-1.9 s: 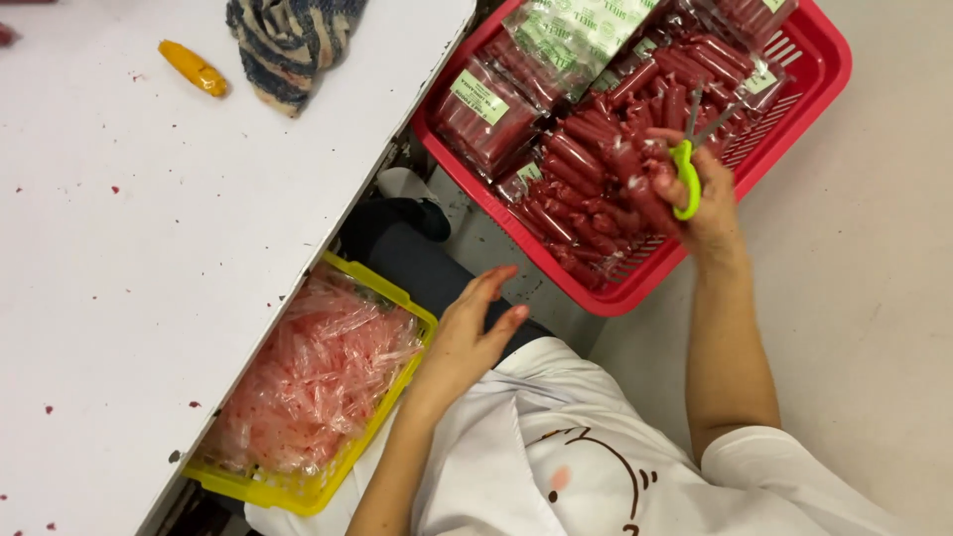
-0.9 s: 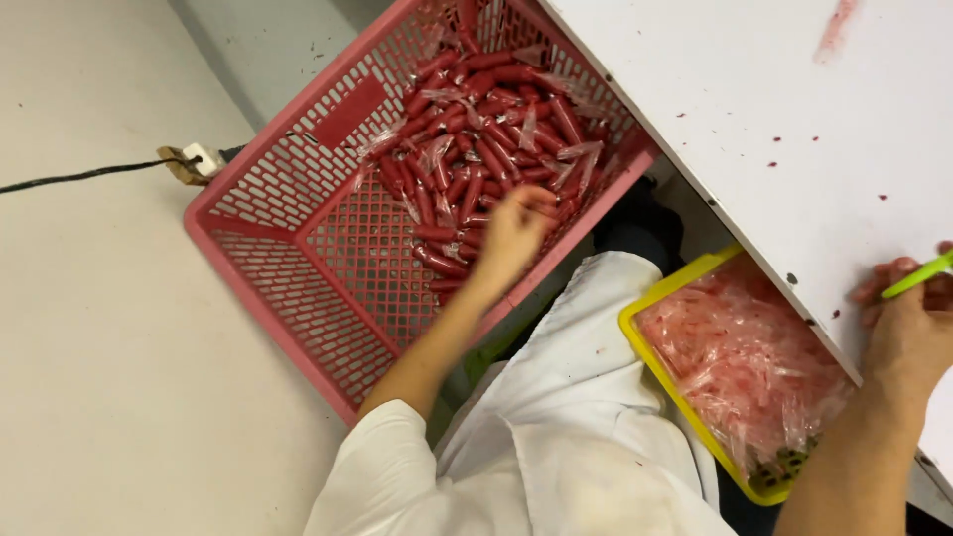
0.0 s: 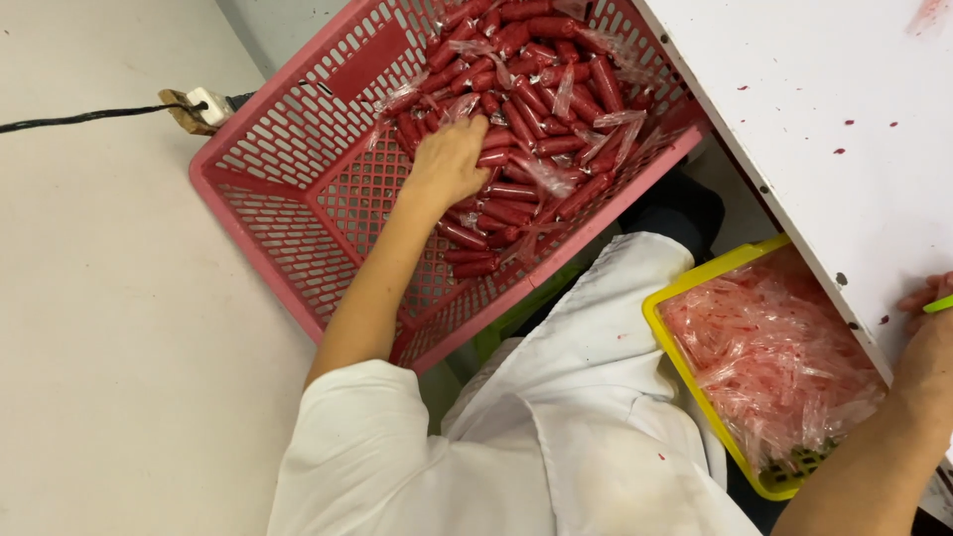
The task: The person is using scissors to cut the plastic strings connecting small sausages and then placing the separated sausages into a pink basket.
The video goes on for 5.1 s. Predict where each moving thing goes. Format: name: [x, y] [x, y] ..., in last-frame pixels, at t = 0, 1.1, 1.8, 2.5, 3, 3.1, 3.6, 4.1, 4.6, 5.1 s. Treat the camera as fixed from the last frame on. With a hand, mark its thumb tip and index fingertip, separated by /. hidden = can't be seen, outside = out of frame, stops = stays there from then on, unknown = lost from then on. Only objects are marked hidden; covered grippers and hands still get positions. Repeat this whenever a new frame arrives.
green-handled scissors: [940, 304] outside [711, 376] [801, 437] [792, 462] [773, 433] [758, 497] [723, 460] stops
bunch of red sausages: hidden [518, 221] [504, 215] [733, 415] [731, 414] [725, 427] [705, 381] [715, 387] [706, 386] [738, 415]
left hand: [486, 172]/[478, 139] [505, 235]/[532, 195] [510, 228]/[530, 215] [723, 460]/[739, 423] [725, 439]/[756, 428] [727, 455]/[753, 447] [702, 394]/[730, 393] [704, 409]/[759, 385] [685, 398]/[742, 396] [720, 419]/[762, 429]
right hand: [951, 279]/[936, 283] outside [698, 405]/[721, 367] [767, 444]/[824, 434] [770, 464]/[822, 445] [765, 441]/[803, 420] [729, 517]/[757, 478] [706, 471]/[726, 438] stops

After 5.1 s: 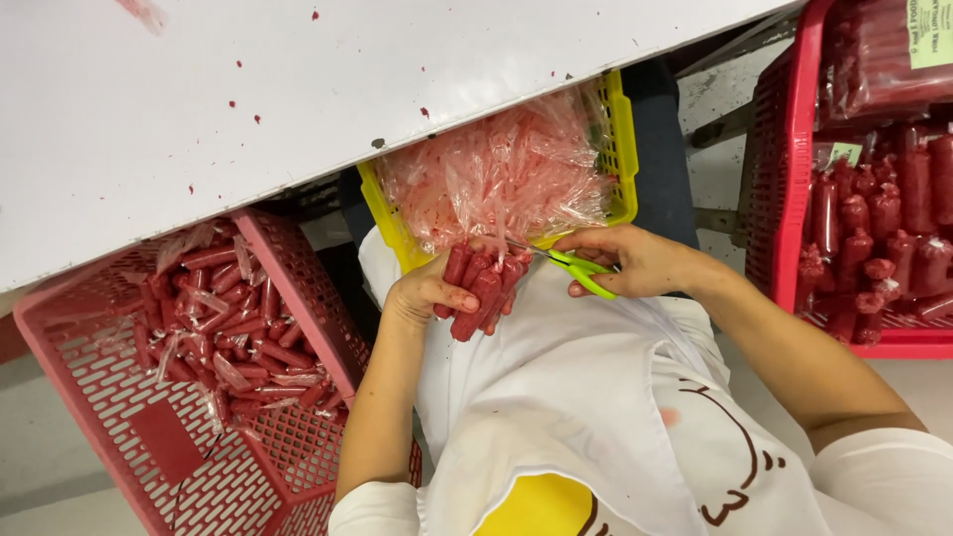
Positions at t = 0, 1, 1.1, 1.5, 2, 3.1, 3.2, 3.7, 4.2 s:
green-handled scissors: [566, 262] [583, 241] [588, 244] [569, 249] [565, 240] [583, 228] [595, 226] [632, 249] [592, 199]
bunch of red sausages: [484, 284] [478, 279] [481, 268] [487, 270] [501, 261] [510, 264] [510, 265] [606, 204] [901, 176]
left hand: [475, 312]/[514, 254] [472, 298]/[514, 249] [482, 288]/[507, 236] [498, 289]/[513, 228] [517, 278]/[523, 247] [519, 290]/[535, 235] [517, 297]/[536, 237] [628, 229]/[624, 185] outside/[872, 111]
right hand: [573, 292]/[549, 254] [601, 266]/[579, 232] [606, 272]/[581, 231] [600, 260]/[560, 240] [580, 270]/[558, 235] [615, 247]/[577, 218] [626, 247]/[591, 210] [622, 263]/[608, 214] [603, 239]/[600, 244]

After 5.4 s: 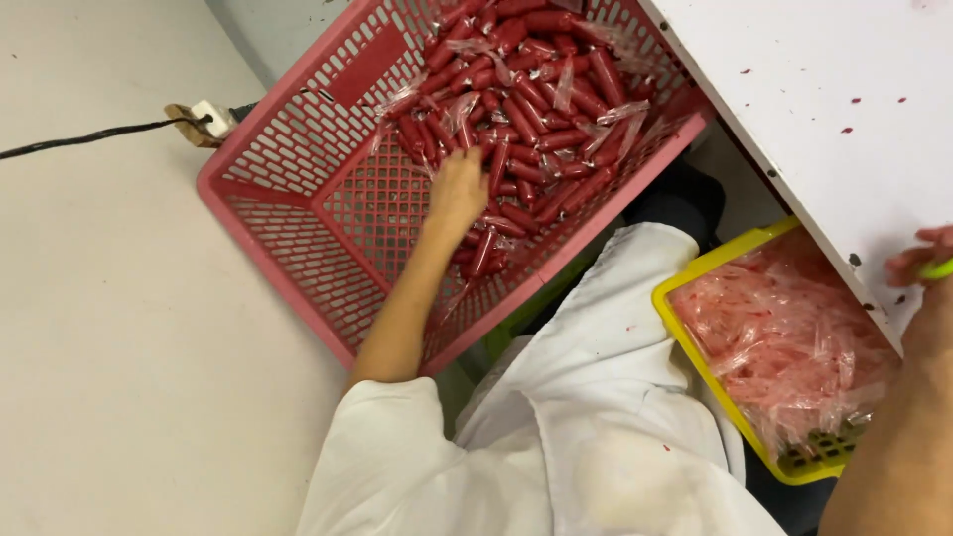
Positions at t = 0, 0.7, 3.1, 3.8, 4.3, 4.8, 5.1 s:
green-handled scissors: [938, 270] hidden [918, 249] [895, 278] [753, 412] [774, 404] [788, 395]
bunch of red sausages: hidden [463, 151] [505, 227] [491, 199] [801, 242] [858, 293] [843, 300]
left hand: [483, 179]/[478, 152] [477, 155]/[455, 145] [517, 248]/[506, 212] [506, 214]/[512, 189] [844, 253]/[804, 201] [900, 312]/[864, 247] [877, 318]/[843, 251]
right hand: [951, 235]/[922, 234] [923, 235]/[902, 226] [942, 225]/[914, 215] [862, 286]/[904, 263] [725, 435]/[767, 397] [743, 420]/[773, 390] [758, 406]/[785, 379]

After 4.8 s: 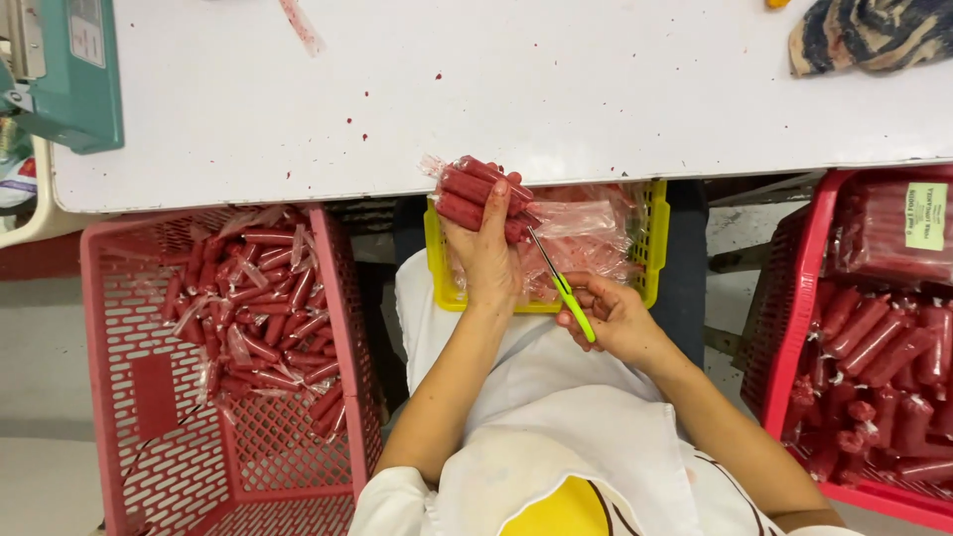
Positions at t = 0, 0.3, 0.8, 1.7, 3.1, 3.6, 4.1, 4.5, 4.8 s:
green-handled scissors: [564, 289] [557, 278] [557, 303] [561, 272] [635, 202] [599, 288] [599, 298] [618, 282] [756, 295]
bunch of red sausages: [484, 199] [486, 211] [466, 213] [484, 221] [523, 280] [515, 280] [510, 280] [530, 264] [742, 287]
left hand: [505, 187]/[457, 174] [505, 201]/[453, 188] [481, 198]/[441, 194] [498, 205]/[466, 198] [523, 281]/[545, 250] [532, 292]/[535, 241] [530, 294]/[538, 249] [541, 259]/[550, 244] [768, 309]/[745, 244]
right hand: [561, 321]/[556, 281] [549, 307]/[547, 270] [553, 333]/[554, 291] [554, 299]/[554, 269] [608, 237]/[631, 190] [603, 317]/[595, 277] [602, 322]/[591, 285] [599, 310]/[611, 264] [734, 299]/[760, 255]

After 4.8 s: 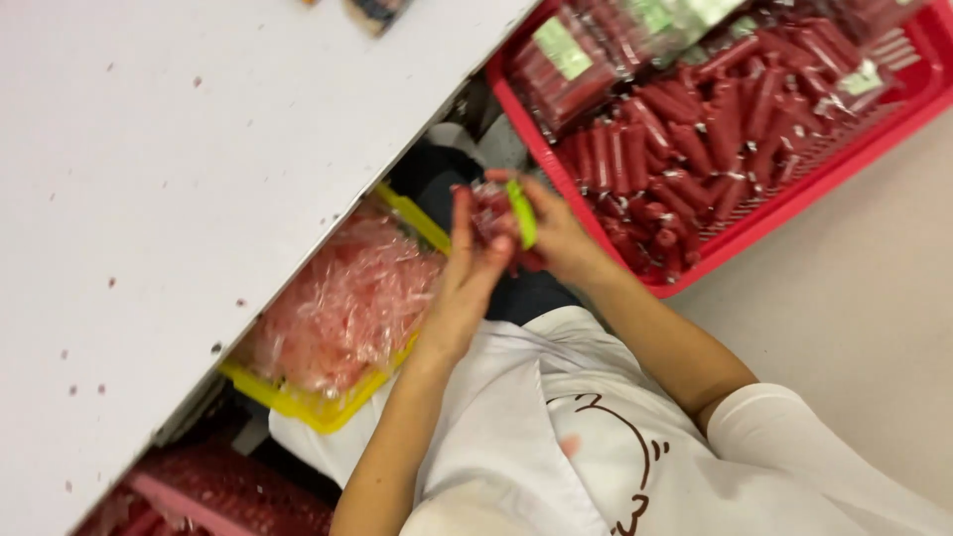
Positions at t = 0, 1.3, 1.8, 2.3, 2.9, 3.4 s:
green-handled scissors: [518, 208] [295, 218] [288, 226] [282, 234] [293, 225] [285, 239]
left hand: [504, 237]/[462, 192] outside outside outside outside outside
right hand: [505, 228]/[496, 177] [293, 224]/[277, 229] unknown

